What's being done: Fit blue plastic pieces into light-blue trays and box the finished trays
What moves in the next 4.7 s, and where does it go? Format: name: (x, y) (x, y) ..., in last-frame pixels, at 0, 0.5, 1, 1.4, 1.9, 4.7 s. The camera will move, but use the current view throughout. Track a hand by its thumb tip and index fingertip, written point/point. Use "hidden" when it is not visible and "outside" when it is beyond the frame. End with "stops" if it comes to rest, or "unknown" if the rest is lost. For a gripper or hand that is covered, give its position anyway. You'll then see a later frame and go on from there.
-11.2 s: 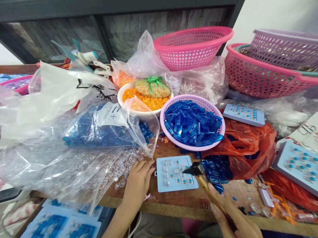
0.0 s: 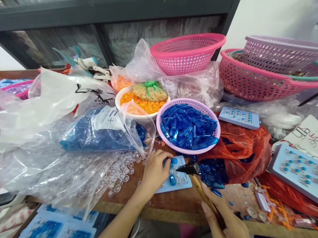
small wooden-handled hammer: (196, 182) (191, 175) (187, 173) (188, 175) (193, 178) hidden
light-blue plastic tray: (172, 175) (171, 176) (172, 178) (174, 182) (177, 183) (169, 182)
small blue plastic piece: (173, 161) (169, 162) (169, 164) (171, 167) (173, 168) (168, 169)
left hand: (166, 160)/(173, 160) (168, 166)/(173, 159) (167, 169)/(172, 160) (168, 172)/(171, 164) (170, 171)/(173, 166) (164, 180)/(168, 179)
right hand: (206, 204)/(199, 186) (201, 193)/(193, 176) (197, 190)/(189, 174) (200, 196)/(192, 177) (204, 201)/(197, 181) unknown

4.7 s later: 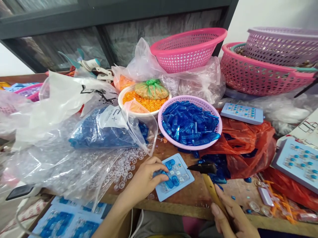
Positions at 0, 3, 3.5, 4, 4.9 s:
small wooden-handled hammer: hidden hidden hidden (208, 184) (214, 180)
light-blue plastic tray: (171, 177) (165, 174) (173, 176) (172, 178) (176, 175)
left hand: (166, 175)/(170, 174) (190, 159)/(195, 155) (177, 161)/(177, 159) (175, 161)/(177, 158) (175, 198)/(179, 161)

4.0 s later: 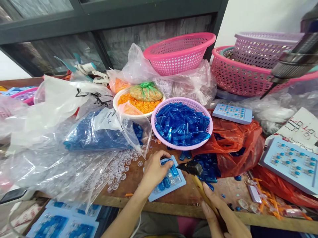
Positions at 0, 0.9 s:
small wooden-handled hammer: (198, 184) (205, 179)
left hand: (169, 162)/(170, 159) (168, 198)/(172, 162)
right hand: (204, 204)/(200, 184) (204, 195)/(204, 184)

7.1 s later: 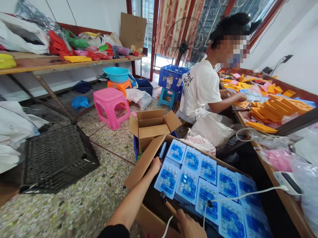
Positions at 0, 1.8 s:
right hand: (180, 224)/(176, 218) (174, 220)/(175, 216)

